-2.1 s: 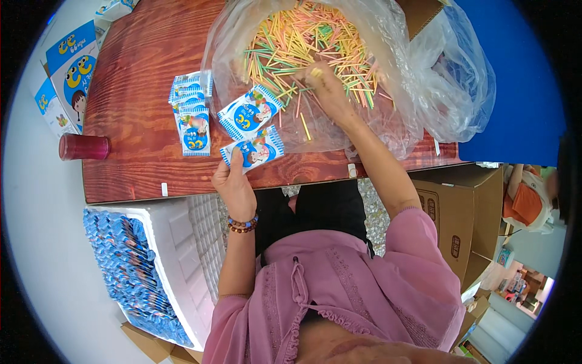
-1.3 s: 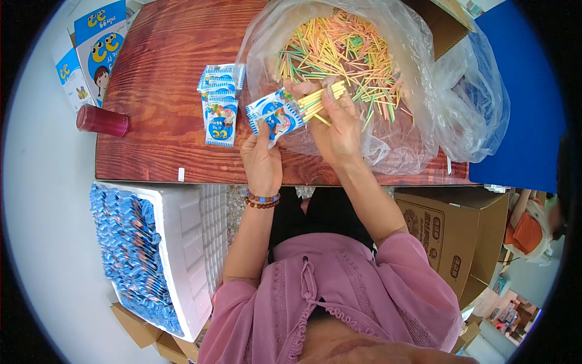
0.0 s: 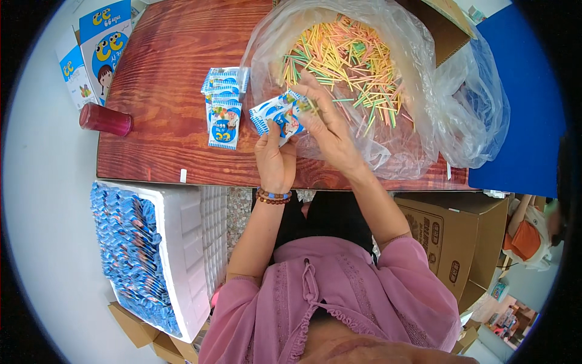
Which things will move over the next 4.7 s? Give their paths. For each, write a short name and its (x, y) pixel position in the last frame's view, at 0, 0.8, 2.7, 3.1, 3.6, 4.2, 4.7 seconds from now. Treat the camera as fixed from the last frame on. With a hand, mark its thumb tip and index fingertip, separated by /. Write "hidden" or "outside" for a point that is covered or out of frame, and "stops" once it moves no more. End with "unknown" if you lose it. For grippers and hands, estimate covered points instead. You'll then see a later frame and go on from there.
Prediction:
blue and white candy packet: (289, 123) (287, 125) (224, 128) stops
blue and white candy packet: (269, 111) (269, 111) (282, 111) (289, 99) (278, 131) (278, 134) (278, 151)
left hand: (271, 122)/(281, 115) (266, 124)/(277, 114) (235, 145)/(211, 135) (249, 134)/(226, 122) (271, 123)/(270, 118) (259, 124)/(265, 123) (259, 141)/(268, 138)
right hand: (304, 114)/(296, 90) (316, 112)/(308, 105) (294, 99)/(294, 91) (304, 90)/(299, 92) (297, 121)/(298, 122) (312, 128)/(309, 122) (329, 93)/(329, 87)

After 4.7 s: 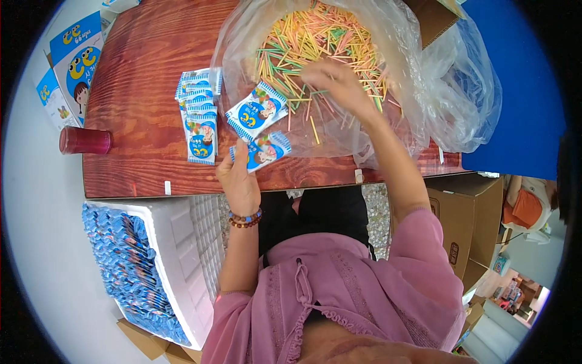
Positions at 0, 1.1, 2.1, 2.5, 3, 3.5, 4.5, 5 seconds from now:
blue and white candy packet: (261, 151) (261, 162) (260, 162) (255, 159) (274, 127) (276, 128) (283, 115) (287, 108)
bunch of colorful candy sticks: hidden (323, 45) (338, 68) (339, 75) (332, 97) (319, 106) hidden hidden
left hand: (239, 143)/(249, 139) (241, 154)/(249, 155) (239, 156)/(246, 153) (235, 152)/(243, 149) (251, 124)/(260, 118) (253, 125)/(263, 117) (234, 110)/(251, 95) (259, 104)/(270, 92)
right hand: (309, 85)/(309, 79) (323, 54)/(328, 50) (328, 73)/(325, 68) (331, 79)/(324, 77) (335, 92)/(321, 76) (303, 110)/(293, 97) (263, 100)/(265, 68) (319, 98)/(314, 86)

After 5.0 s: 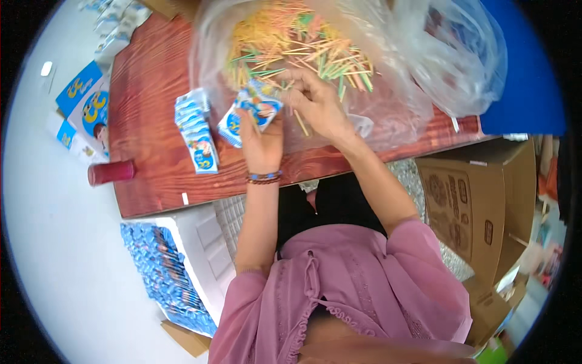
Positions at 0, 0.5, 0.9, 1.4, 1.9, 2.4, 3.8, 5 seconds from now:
blue and white candy packet: (260, 110) (286, 97) (259, 114) (198, 153) (201, 150) (202, 152) (203, 158) (203, 158)
blue and white candy packet: (233, 126) (233, 126) (233, 126) (233, 126) (226, 124) (227, 116) (227, 152) (259, 163)
left hand: (238, 112)/(247, 97) (255, 115)/(240, 100) (265, 116)/(262, 111) (210, 160)/(177, 162) (223, 153)/(185, 154) (223, 152)/(185, 155) (226, 146)/(234, 141) (245, 164)/(253, 162)
right hand: (283, 92)/(279, 81) (295, 94)/(296, 85) (266, 105)/(264, 100) (199, 140)/(206, 136) (245, 107)/(255, 96) (247, 92)/(254, 90) (264, 135)/(261, 127) (340, 64)/(308, 43)

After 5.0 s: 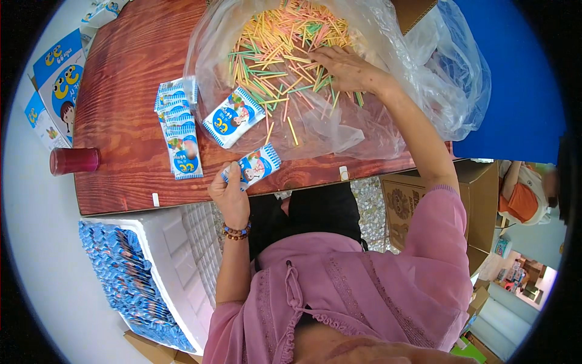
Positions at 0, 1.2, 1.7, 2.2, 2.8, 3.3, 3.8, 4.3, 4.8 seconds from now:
blue and white candy packet: (253, 167) (256, 167) (257, 166) (258, 166) (257, 167) (252, 155) (264, 132) (262, 133) (244, 132)
bunch of colorful candy sticks: hidden hidden hidden (318, 52) (309, 69) (326, 69) (316, 93) (301, 109) hidden
left hand: (230, 166)/(239, 166) (237, 165)/(244, 167) (240, 164)/(245, 164) (239, 166)/(242, 161) (240, 164)/(246, 165) (229, 152)/(239, 147) (240, 133)/(250, 126) (238, 134)/(244, 125) (233, 130)/(236, 116)
right hand: (337, 80)/(311, 53) (307, 63)/(310, 56) (308, 74)/(309, 63) (310, 57)/(304, 53) (301, 74)/(300, 69) (317, 66)/(309, 65) (319, 87)/(306, 78) (291, 107)/(284, 103) (256, 129)/(238, 110)

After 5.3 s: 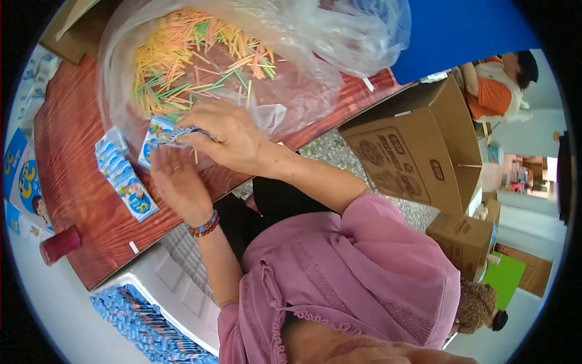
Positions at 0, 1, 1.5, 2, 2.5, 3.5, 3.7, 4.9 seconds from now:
blue and white candy packet: (182, 136) (202, 146) (191, 137) (210, 140) (193, 146) (134, 194) (133, 199) (131, 209)
blue and white candy packet: (156, 144) (156, 144) (156, 144) (156, 144) (156, 144) (163, 145) (162, 142) (155, 161)
left hand: (158, 172)/(158, 150) (175, 171)/(163, 162) (171, 177)/(162, 168) (210, 152)/(187, 133) (201, 156)/(183, 144) (153, 193)/(119, 202) (153, 192)/(119, 205) (151, 166)/(152, 164)
right hand: (190, 140)/(186, 129) (215, 147)/(217, 138) (208, 140)/(207, 137) (224, 130)/(221, 129) (206, 138)/(200, 135) (161, 121)/(165, 115) (159, 116)/(163, 109) (173, 145)/(173, 142)

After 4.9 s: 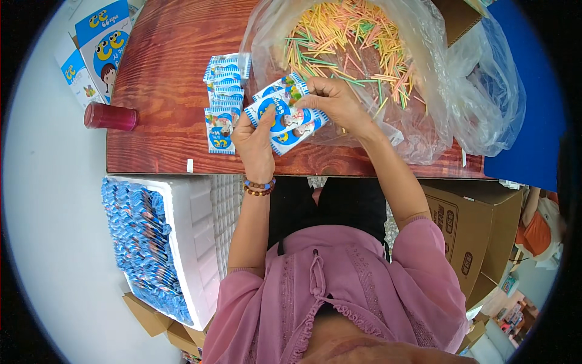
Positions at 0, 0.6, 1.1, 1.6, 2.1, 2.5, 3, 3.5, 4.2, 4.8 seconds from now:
blue and white candy packet: (276, 106) (283, 117) (280, 120) (284, 131) (301, 148) (301, 146) (300, 146) (303, 145) (303, 145) (298, 144)
left hand: (269, 107)/(271, 106) (271, 114)/(269, 109) (257, 118)/(268, 116) (264, 126)/(274, 123) (280, 141)/(287, 138) stops
right hand: (300, 103)/(300, 102) (304, 106)/(301, 100) (316, 105)/(316, 108) (323, 103)/(316, 101) (325, 34)/(333, 25) (336, 35)/(336, 28) (333, 37)/(337, 32) (326, 40)/(329, 34) (321, 53)/(327, 42) (348, 48)/(342, 46)

